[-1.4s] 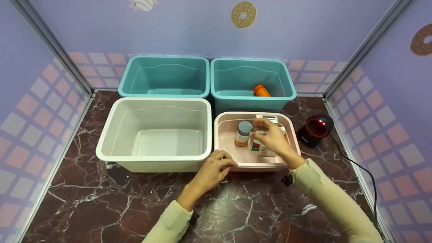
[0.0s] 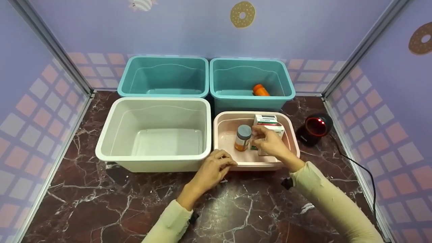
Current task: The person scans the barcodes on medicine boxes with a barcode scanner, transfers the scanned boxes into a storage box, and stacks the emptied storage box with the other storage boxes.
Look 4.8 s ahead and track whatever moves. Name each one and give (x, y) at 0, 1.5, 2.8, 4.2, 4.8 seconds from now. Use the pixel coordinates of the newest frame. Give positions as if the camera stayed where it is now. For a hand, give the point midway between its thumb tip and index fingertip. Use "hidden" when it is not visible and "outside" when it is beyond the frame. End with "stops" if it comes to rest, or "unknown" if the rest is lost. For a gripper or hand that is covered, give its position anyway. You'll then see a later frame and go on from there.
pill bottle with gray cap: (242, 138) (241, 142) (249, 134) (282, 122) (298, 118)
right hand: (249, 132) (242, 136) (249, 127) (285, 114) (300, 112)

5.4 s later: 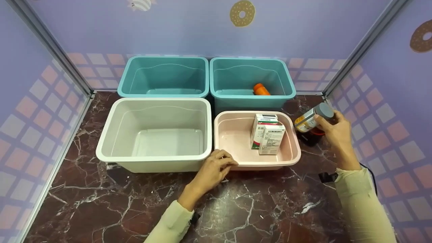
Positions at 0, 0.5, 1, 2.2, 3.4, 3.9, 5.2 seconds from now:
pill bottle with gray cap: (313, 117) (317, 121) (318, 125) (322, 131) (322, 131) (326, 132) (327, 129)
right hand: (315, 112) (320, 115) (322, 119) (328, 125) (327, 126) (331, 128) (333, 126)

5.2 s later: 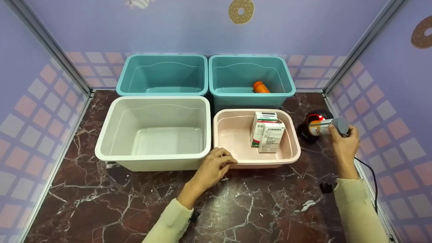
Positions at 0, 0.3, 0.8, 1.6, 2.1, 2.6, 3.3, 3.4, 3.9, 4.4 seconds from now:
pill bottle with gray cap: (327, 127) (325, 130) (321, 129) (319, 121) (316, 112) (311, 103) (303, 90) (302, 88) (295, 83) (287, 80)
right hand: (333, 123) (331, 125) (328, 125) (324, 116) (320, 106) (315, 97) (307, 85) (306, 83) (298, 77) (290, 73)

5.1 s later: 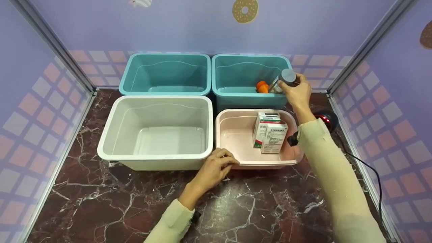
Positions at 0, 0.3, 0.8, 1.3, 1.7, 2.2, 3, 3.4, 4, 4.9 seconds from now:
pill bottle with gray cap: (281, 82) (280, 83) (226, 87) stops
right hand: (283, 76) (279, 80) (282, 79) (284, 85) (285, 90) (285, 95) (283, 111) (282, 117) (280, 122) (277, 126)

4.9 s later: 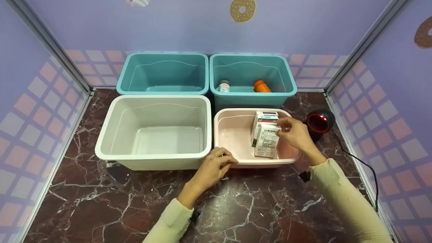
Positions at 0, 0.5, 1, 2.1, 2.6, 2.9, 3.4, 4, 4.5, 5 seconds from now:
white medicine box with black text: (267, 140) (267, 141) (267, 144) (264, 146) (267, 142) (271, 138) (281, 130) (297, 121) (310, 119) (318, 121)
right hand: (275, 125) (274, 126) (271, 131) (267, 139) (271, 135) (274, 131) (285, 123) (303, 116) (316, 113) (323, 115)

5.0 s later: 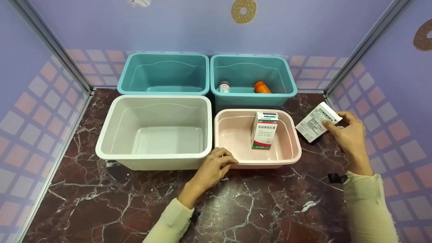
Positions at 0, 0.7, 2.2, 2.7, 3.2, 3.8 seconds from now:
white medicine box with black text: (318, 122) (315, 132) (314, 139) stops
right hand: (323, 117) (321, 126) (320, 133) (320, 134) (318, 135) (316, 135)

